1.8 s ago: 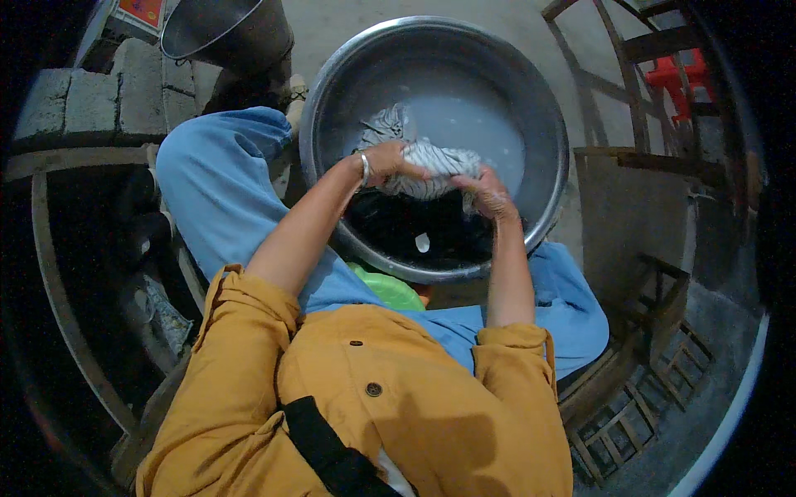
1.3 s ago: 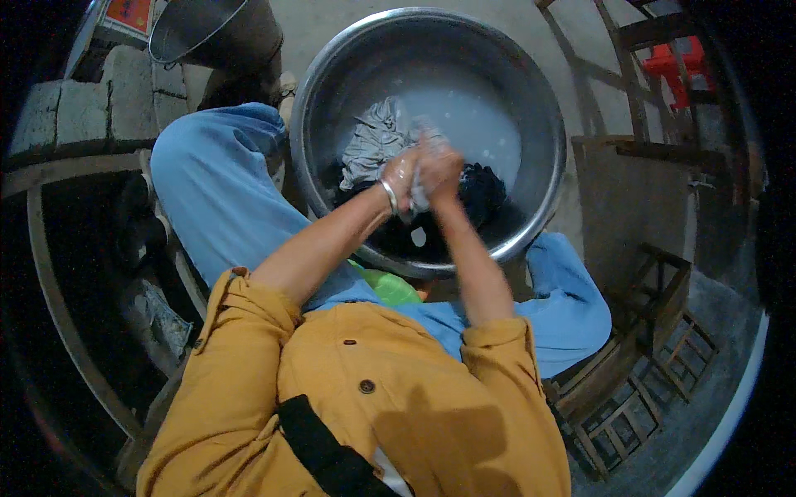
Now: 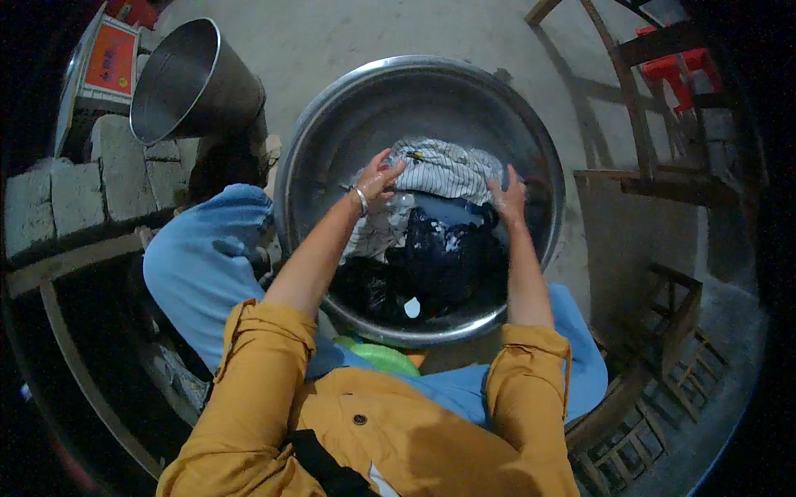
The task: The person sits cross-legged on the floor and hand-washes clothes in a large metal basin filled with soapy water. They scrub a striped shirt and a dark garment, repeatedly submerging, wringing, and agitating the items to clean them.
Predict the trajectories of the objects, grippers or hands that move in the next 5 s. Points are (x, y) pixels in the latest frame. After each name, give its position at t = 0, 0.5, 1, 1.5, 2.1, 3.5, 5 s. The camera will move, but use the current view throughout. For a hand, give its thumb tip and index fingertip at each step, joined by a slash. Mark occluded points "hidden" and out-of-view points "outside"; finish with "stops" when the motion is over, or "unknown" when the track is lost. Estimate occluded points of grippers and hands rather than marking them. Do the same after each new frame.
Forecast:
striped shirt with dark trim: (445, 170) (430, 160) (416, 181) (431, 173) (423, 176) (406, 182) (434, 183)
left hand: (404, 163)/(387, 153) (413, 147)/(404, 153) (414, 167)/(418, 176) (397, 152)/(411, 163) (414, 166)/(427, 163) (385, 161)/(405, 177) (427, 166)/(439, 173)
right hand: (490, 180)/(510, 168) (447, 166)/(464, 163) (396, 170)/(402, 167) (443, 168)/(457, 164) (430, 145)/(433, 151) (403, 182)/(406, 175) (444, 148)/(448, 155)

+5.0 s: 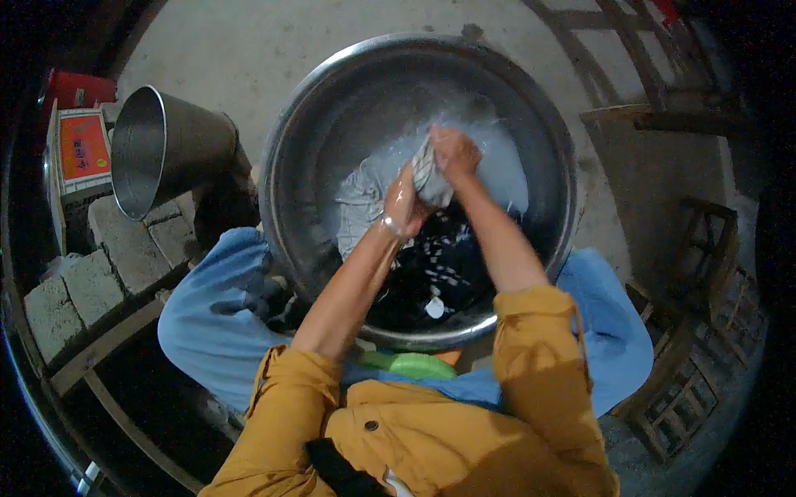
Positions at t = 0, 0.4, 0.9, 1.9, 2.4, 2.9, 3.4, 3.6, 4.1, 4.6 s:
striped shirt with dark trim: (429, 171) (385, 196) (422, 177) (442, 163) (411, 171) (412, 188) (441, 172) (444, 173) (435, 169) (411, 196)
left hand: (413, 157)/(431, 159) (360, 167)/(400, 171) (394, 156)/(414, 160) (409, 150)/(417, 156) (401, 166)/(414, 172) (393, 183)/(400, 181) (413, 183)/(413, 189) (399, 169)/(404, 181) (392, 171)/(390, 170) (385, 158)/(405, 169)
right hand: (430, 129)/(438, 134) (375, 205)/(378, 192) (428, 132)/(437, 137) (462, 124)/(470, 135) (410, 179)/(409, 166) (435, 156)/(433, 151) (486, 131)/(491, 134) (491, 119)/(494, 122) (470, 151)/(473, 152) (376, 196)/(382, 190)

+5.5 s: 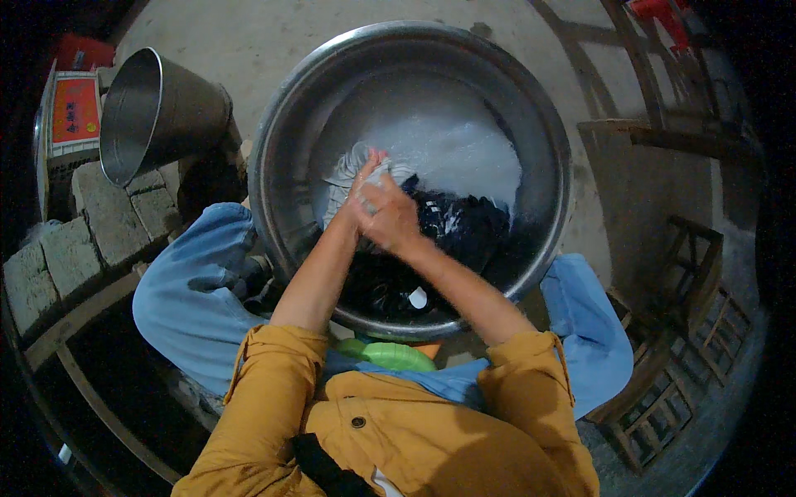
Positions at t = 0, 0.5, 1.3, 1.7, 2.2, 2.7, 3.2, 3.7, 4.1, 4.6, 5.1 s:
striped shirt with dark trim: (388, 180) (428, 164) (411, 179) (404, 167) (396, 188) (425, 157) (408, 154) (409, 171) (412, 155) (399, 183) (399, 169)
left hand: (370, 152)/(389, 156) (391, 147)/(393, 157) (398, 157)/(413, 164) (372, 157)/(386, 164) (384, 157)/(396, 167) (402, 173)/(394, 164) (387, 157)/(399, 165) (393, 145)/(410, 155) (386, 165)/(386, 161) (392, 167)/(407, 169) (381, 169)/(391, 169)
right hand: (360, 198)/(368, 188) (456, 130)/(469, 130) (409, 140)/(418, 150) (425, 155)/(435, 150) (382, 153)/(388, 155) (472, 154)/(481, 144) (422, 154)/(433, 142) (423, 132)/(428, 142) (429, 151)/(441, 149) (402, 147)/(405, 153) (404, 167)/(410, 154)

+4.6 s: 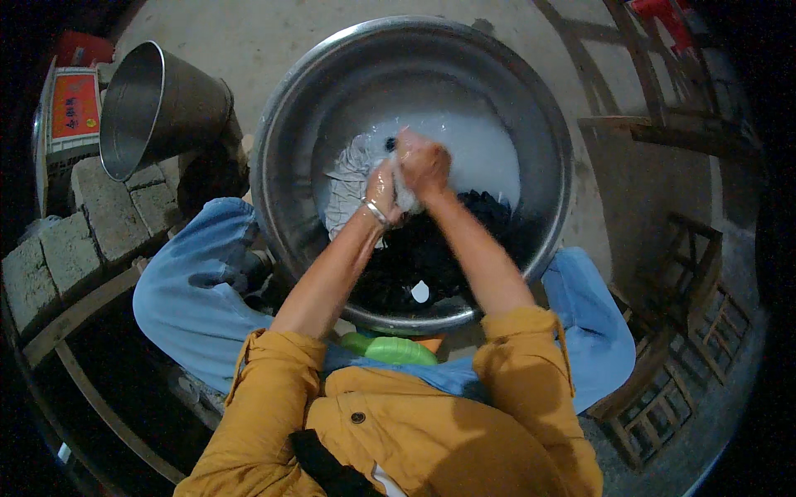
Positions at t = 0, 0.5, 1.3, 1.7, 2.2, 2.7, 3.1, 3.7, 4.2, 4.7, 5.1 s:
striped shirt with dark trim: (403, 178) (403, 164) (433, 145) (376, 178) (435, 145) (429, 146) (388, 168) (434, 152) (384, 178) (435, 149) (379, 183)
left hand: (397, 161)/(411, 163) (385, 163)/(394, 164) (385, 154)/(393, 155) (376, 153)/(388, 170) (401, 162)/(395, 154) (373, 154)/(374, 151) (382, 140)/(402, 149) (390, 141)/(402, 151) (386, 149)/(402, 161) (384, 144)/(399, 157) (378, 144)/(395, 162)
right hand: (406, 142)/(409, 148) (408, 162)/(414, 149) (468, 134)/(480, 129) (354, 194)/(361, 189) (484, 145)/(492, 142) (482, 132)/(494, 130) (373, 186)/(380, 176) (477, 125)/(489, 125) (359, 192)/(367, 189) (467, 125)/(479, 123) (357, 201)/(365, 192)

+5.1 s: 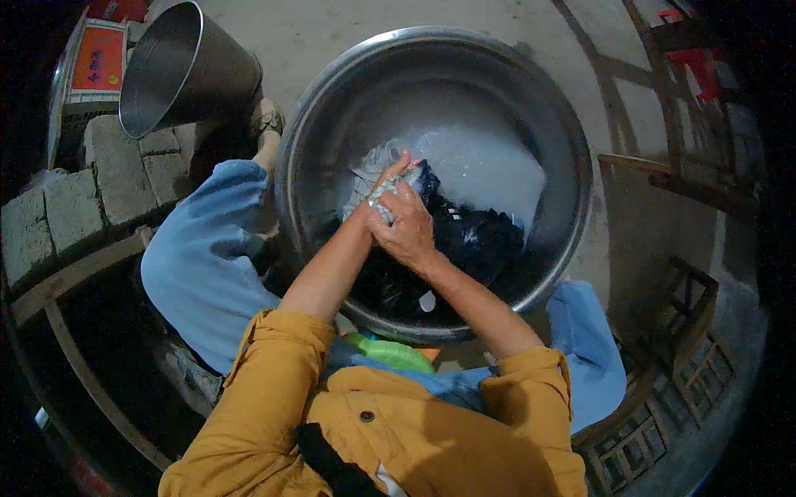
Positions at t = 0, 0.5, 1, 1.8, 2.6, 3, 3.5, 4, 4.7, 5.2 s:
striped shirt with dark trim: (400, 190) (456, 167) (394, 196) (470, 176) (472, 119) (447, 148) (453, 146) (415, 122) (403, 124) (407, 130)
left hand: (403, 150)/(418, 170) (429, 146)/(432, 157) (405, 152)/(423, 164) (423, 161)/(412, 155) (407, 105)/(404, 100) (384, 160)/(379, 155) (404, 150)/(414, 144) (353, 119)/(363, 112) (365, 182)/(368, 155) (404, 223)/(407, 211)
right hand: (379, 206)/(387, 198) (489, 141)/(501, 147) (370, 202)/(381, 198) (512, 172)/(517, 170) (534, 148)/(534, 152) (499, 186)/(507, 173) (484, 195)/(479, 182) (504, 188)/(497, 181) (423, 291)/(424, 278) (430, 299)/(426, 284)

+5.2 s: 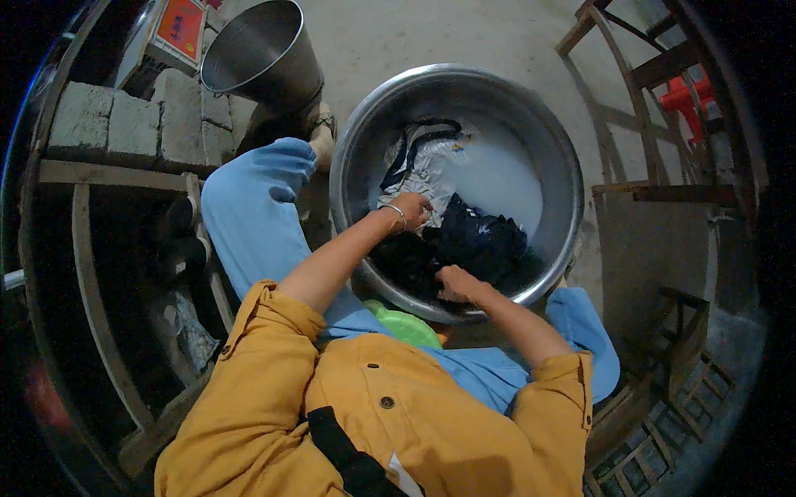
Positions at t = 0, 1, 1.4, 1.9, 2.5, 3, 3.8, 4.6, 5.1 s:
light grey garment: (420, 196) (420, 196) (420, 196) (420, 196) (420, 196) (420, 202) (474, 157) (534, 143) (484, 160)
small white soap piece: (442, 283) (448, 201) (171, 249) (177, 312) hidden hidden hidden hidden hidden
left hand: (427, 216)/(429, 209) (443, 191)/(454, 186) (160, 241)/(165, 229) (183, 322)/(180, 320) (236, 219)/(230, 205) (425, 175)/(416, 155) (468, 125)/(464, 130) (477, 175)/(475, 150) (443, 149)/(442, 139)
right hand: (440, 294)/(437, 280) (466, 194)/(464, 189) (499, 192)/(495, 195) (490, 202)/(488, 203) (476, 239)/(484, 224) (439, 219)/(448, 200) (514, 157)/(515, 148) (576, 122)/(575, 110) (531, 173)/(538, 161)

